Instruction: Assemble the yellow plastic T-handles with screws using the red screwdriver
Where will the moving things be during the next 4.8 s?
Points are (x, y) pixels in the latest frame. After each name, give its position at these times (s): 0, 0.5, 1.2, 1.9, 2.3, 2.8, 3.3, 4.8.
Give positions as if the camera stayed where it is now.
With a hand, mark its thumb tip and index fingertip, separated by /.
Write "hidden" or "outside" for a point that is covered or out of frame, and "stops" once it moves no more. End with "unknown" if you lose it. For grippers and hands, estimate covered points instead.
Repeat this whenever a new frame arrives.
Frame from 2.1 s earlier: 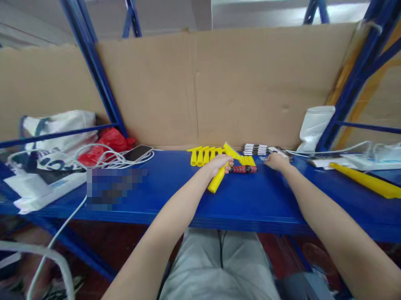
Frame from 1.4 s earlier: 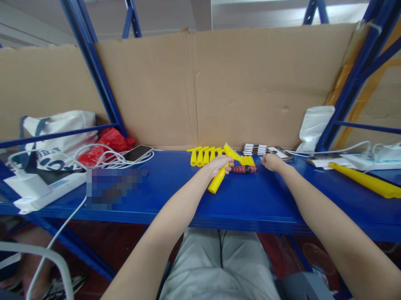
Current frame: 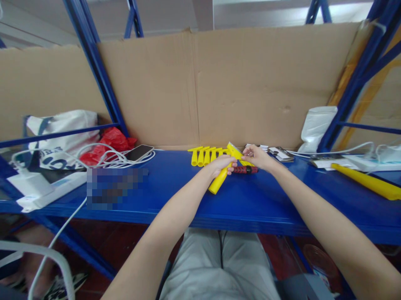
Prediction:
red and black screwdriver: (242, 169) (241, 170) (260, 146) (261, 138) (262, 138) (262, 137) (261, 138) (257, 142)
left hand: (236, 161)/(236, 160) (231, 159)/(231, 157) (229, 158)/(228, 156) (230, 159)/(229, 158) (230, 159)/(229, 157) (230, 158)/(228, 157) (229, 158)/(228, 157) (227, 157)/(225, 156)
right hand: (241, 157)/(243, 155) (254, 174)/(255, 172) (270, 128)/(270, 133) (278, 124)/(278, 128) (280, 124)/(281, 129) (281, 124)/(281, 129) (278, 125)/(278, 128) (273, 127)/(276, 131)

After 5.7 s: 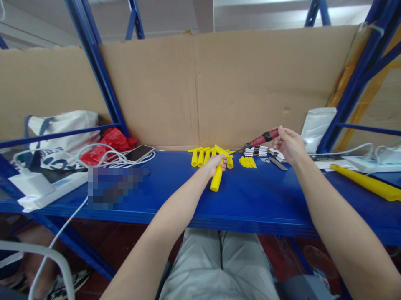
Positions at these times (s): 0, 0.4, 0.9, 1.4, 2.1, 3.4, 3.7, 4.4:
right hand: (278, 125)/(275, 132) (277, 127)/(281, 132) (278, 126)/(280, 130) (282, 124)/(281, 131) (282, 123)/(283, 132) (283, 124)/(284, 132) (282, 123)/(281, 131) (281, 124)/(283, 133)

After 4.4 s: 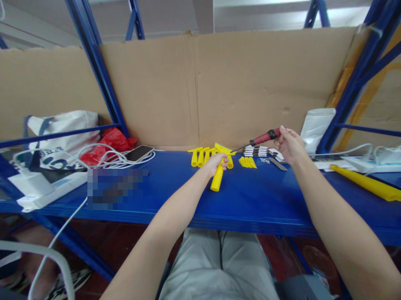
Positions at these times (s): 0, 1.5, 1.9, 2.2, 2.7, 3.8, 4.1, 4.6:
yellow plastic T-handle: (220, 167) (221, 168) (222, 168) (222, 168) (226, 167) stops
red and black screwdriver: (261, 139) (264, 144) (259, 154) (246, 163) (240, 172) stops
left hand: (227, 157)/(226, 156) (230, 158)/(228, 156) (229, 157)/(228, 155) (230, 157)/(230, 156) (232, 164)/(234, 151) (230, 166)/(240, 157) stops
right hand: (280, 125)/(283, 134) (281, 128)/(287, 137) (267, 137)/(275, 142) (253, 153)/(259, 159) (250, 167)/(255, 171) (265, 163)/(263, 163) (265, 166)/(262, 167) (248, 158)/(247, 159)

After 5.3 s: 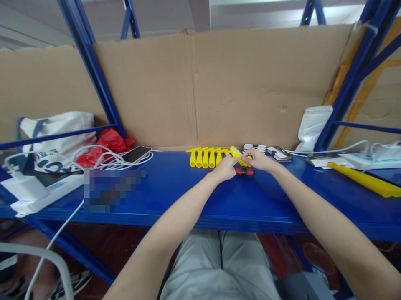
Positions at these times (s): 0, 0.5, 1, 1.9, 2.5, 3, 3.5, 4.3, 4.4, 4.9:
left hand: (232, 167)/(242, 159) (229, 163)/(237, 154) (229, 161)/(237, 151) (224, 158)/(233, 143) (233, 163)/(231, 146) (235, 164)/(233, 147) (238, 165)/(237, 148) (242, 169)/(243, 151) stops
right hand: (244, 159)/(244, 161) (243, 155)/(242, 152) (243, 152)/(245, 157) (270, 158)/(266, 158) (269, 162)/(267, 162) (270, 160)/(268, 163) (264, 157)/(261, 158) (246, 153)/(245, 155) (246, 153)/(245, 154) (243, 150)/(246, 147)

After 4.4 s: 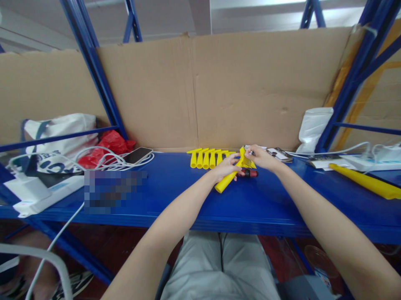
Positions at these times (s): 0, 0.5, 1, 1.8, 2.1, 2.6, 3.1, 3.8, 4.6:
yellow plastic T-handle: (232, 172) (233, 171) (233, 168) (224, 163) (224, 164) (227, 168) stops
red and black screwdriver: (242, 173) (242, 173) (242, 173) (240, 167) (246, 155) (264, 148) (267, 142) (266, 142) (262, 140)
left hand: (242, 170)/(244, 153) (243, 168)/(243, 151) (240, 163)/(240, 148) (229, 156)/(224, 146) (228, 156)/(224, 146) (231, 163)/(228, 152) (235, 165)/(233, 155) stops
right hand: (246, 154)/(246, 155) (244, 151)/(246, 148) (245, 149)/(248, 150) (249, 168)/(251, 167) (254, 146)/(261, 149) (274, 132)/(282, 135) (285, 129)/(291, 133) (284, 129)/(290, 134) (280, 127)/(282, 129)

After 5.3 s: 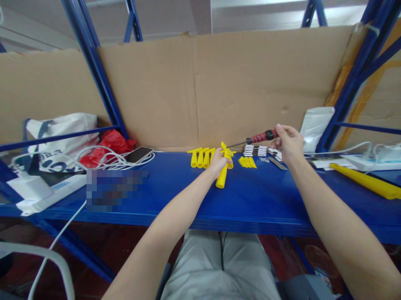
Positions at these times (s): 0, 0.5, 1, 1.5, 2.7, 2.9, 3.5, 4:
right hand: (276, 124)/(277, 128) (270, 126)/(272, 131) (268, 130)/(271, 130) (270, 129)/(272, 132) (269, 130)/(272, 134) (266, 134)/(270, 131) (271, 129)/(273, 134) (270, 131)/(270, 133)

